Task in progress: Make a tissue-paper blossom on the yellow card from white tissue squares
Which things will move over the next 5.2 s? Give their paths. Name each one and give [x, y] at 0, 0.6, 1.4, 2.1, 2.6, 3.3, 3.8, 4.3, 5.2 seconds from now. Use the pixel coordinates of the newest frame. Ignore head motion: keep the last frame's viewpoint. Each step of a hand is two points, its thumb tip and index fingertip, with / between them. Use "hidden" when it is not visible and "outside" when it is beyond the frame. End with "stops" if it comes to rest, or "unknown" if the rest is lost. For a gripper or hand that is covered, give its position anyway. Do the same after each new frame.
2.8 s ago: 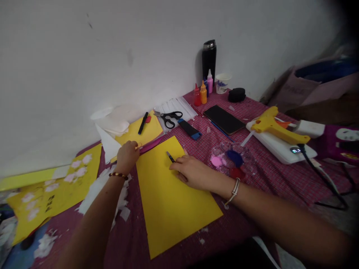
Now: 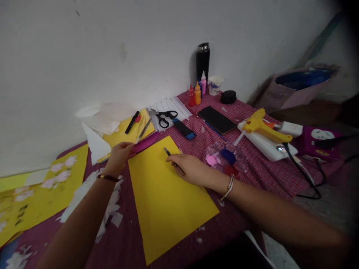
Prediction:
black dotted pen: [142, 143] [141, 129] [138, 128] [148, 147] [168, 161] [171, 165] [169, 166] [163, 163] [176, 133]
slim black pen: [168, 153] [162, 151] [152, 138] stops
right hand: [178, 168]/[166, 163] [166, 148]/[163, 147] [171, 171]/[167, 170] [168, 169]/[163, 164] [169, 162]/[165, 161] [162, 174]/[161, 171] [173, 152]/[173, 154] [175, 151]/[177, 151] [179, 144]/[179, 148]

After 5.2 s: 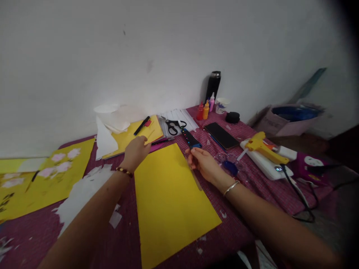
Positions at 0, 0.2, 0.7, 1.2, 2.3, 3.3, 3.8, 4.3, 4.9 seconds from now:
black-handled scissors: [173, 125] [173, 125] [173, 125] [173, 125] [175, 123] [191, 105] [263, 119] [231, 124] [229, 127]
black dotted pen: [187, 140] [182, 147] [180, 147] [156, 139] hidden hidden hidden hidden hidden
left hand: [150, 143]/[147, 143] [162, 137]/[155, 133] [150, 132]/[148, 130] [136, 129]/[133, 130] [141, 131]/[140, 129] unknown
right hand: [189, 150]/[187, 154] [186, 154]/[184, 158] [185, 153]/[186, 160] [157, 143]/[156, 150] [162, 131]/[159, 130] [196, 111]/[194, 103] [265, 124]/[258, 114] [238, 128]/[231, 123] [220, 144]/[220, 145]

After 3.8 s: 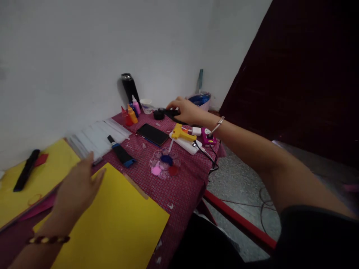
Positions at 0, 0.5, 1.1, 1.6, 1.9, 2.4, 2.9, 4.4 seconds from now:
black-handled scissors: [172, 114] [158, 123] [159, 126] stops
blue paintbrush: [152, 144] [152, 144] [151, 142] [151, 141] [150, 141] hidden hidden [9, 249]
right hand: [173, 118]/[167, 111] [164, 124]/[159, 122] [153, 145]/[155, 146] [156, 148]/[158, 149] [159, 146]/[161, 147] [157, 149]/[157, 147] [154, 148]/[154, 145] [142, 145]/[141, 145]

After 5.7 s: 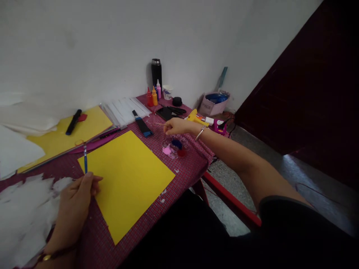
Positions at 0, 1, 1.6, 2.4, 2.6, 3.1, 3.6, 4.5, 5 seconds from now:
blue and black flat case: [143, 126] [142, 125] [102, 124] [98, 127] stops
clear paint palette: [175, 147] [175, 147] [175, 147] [166, 133] [160, 130] [148, 128] stops
blue paintbrush: [86, 162] [85, 163] [77, 165] [80, 165] [81, 165] [79, 165] [82, 165] [111, 155] [148, 126]
pink pencil: hidden hidden hidden hidden hidden [147, 112] [149, 114] [125, 156] [145, 122]
small ruler: [164, 135] hidden [91, 117] hidden hidden hidden hidden hidden hidden
left hand: [94, 174]/[101, 180] [94, 172]/[101, 180] [85, 173]/[98, 180] [90, 173]/[99, 179] [91, 173]/[100, 179] [88, 174]/[99, 179] [90, 173]/[100, 179] [118, 168]/[118, 185] [124, 159]/[122, 147]
right hand: [168, 133]/[166, 133] [140, 126]/[146, 119] [99, 125]/[104, 116] [161, 124]/[160, 125] [154, 121]/[155, 122] [147, 110]/[145, 111] [147, 119]/[147, 116] [126, 158]/[113, 160] [140, 125]/[138, 135]

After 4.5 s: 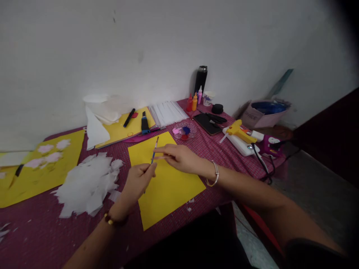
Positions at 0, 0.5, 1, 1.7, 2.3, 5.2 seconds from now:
blue paintbrush: [154, 152] [189, 132] [187, 136] [209, 119] [202, 123] [203, 125]
pink pencil: [164, 155] [187, 128] [184, 131] [201, 120] [197, 123] [207, 115]
left hand: [158, 165]/[155, 179] [164, 158]/[162, 147] [168, 162]/[165, 148] [163, 160]/[166, 169] [166, 161]/[168, 171] [171, 171]/[170, 173]
right hand: [165, 157]/[155, 156] [183, 130]/[178, 139] [177, 135]/[174, 144] [198, 123]/[198, 131] [194, 127]/[196, 134] [202, 117]/[201, 127]

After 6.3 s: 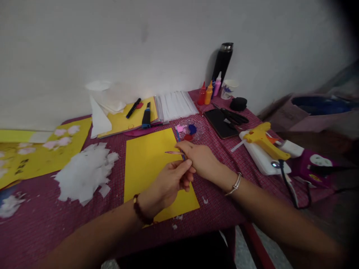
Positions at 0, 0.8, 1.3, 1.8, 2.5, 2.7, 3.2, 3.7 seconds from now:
blue paintbrush: [183, 155] [124, 149] [132, 143] [133, 128] [141, 128] [150, 125] [154, 125] [154, 125]
pink pencil: [174, 152] [176, 154] [175, 155] [173, 158] [173, 159] [174, 158] [176, 148] [199, 143]
left hand: [195, 161]/[195, 173] [121, 157]/[116, 167] [133, 146]/[125, 156] [120, 136]/[117, 141] [132, 137]/[128, 141] [132, 129]/[129, 135] [132, 131]/[129, 135] [143, 146]/[141, 146]
right hand: [183, 157]/[176, 150] [181, 155]/[173, 142] [180, 156]/[172, 147] [179, 158]/[171, 150] [179, 159]/[171, 153] [180, 158]/[172, 154] [184, 156]/[174, 144] [192, 139]/[186, 135]

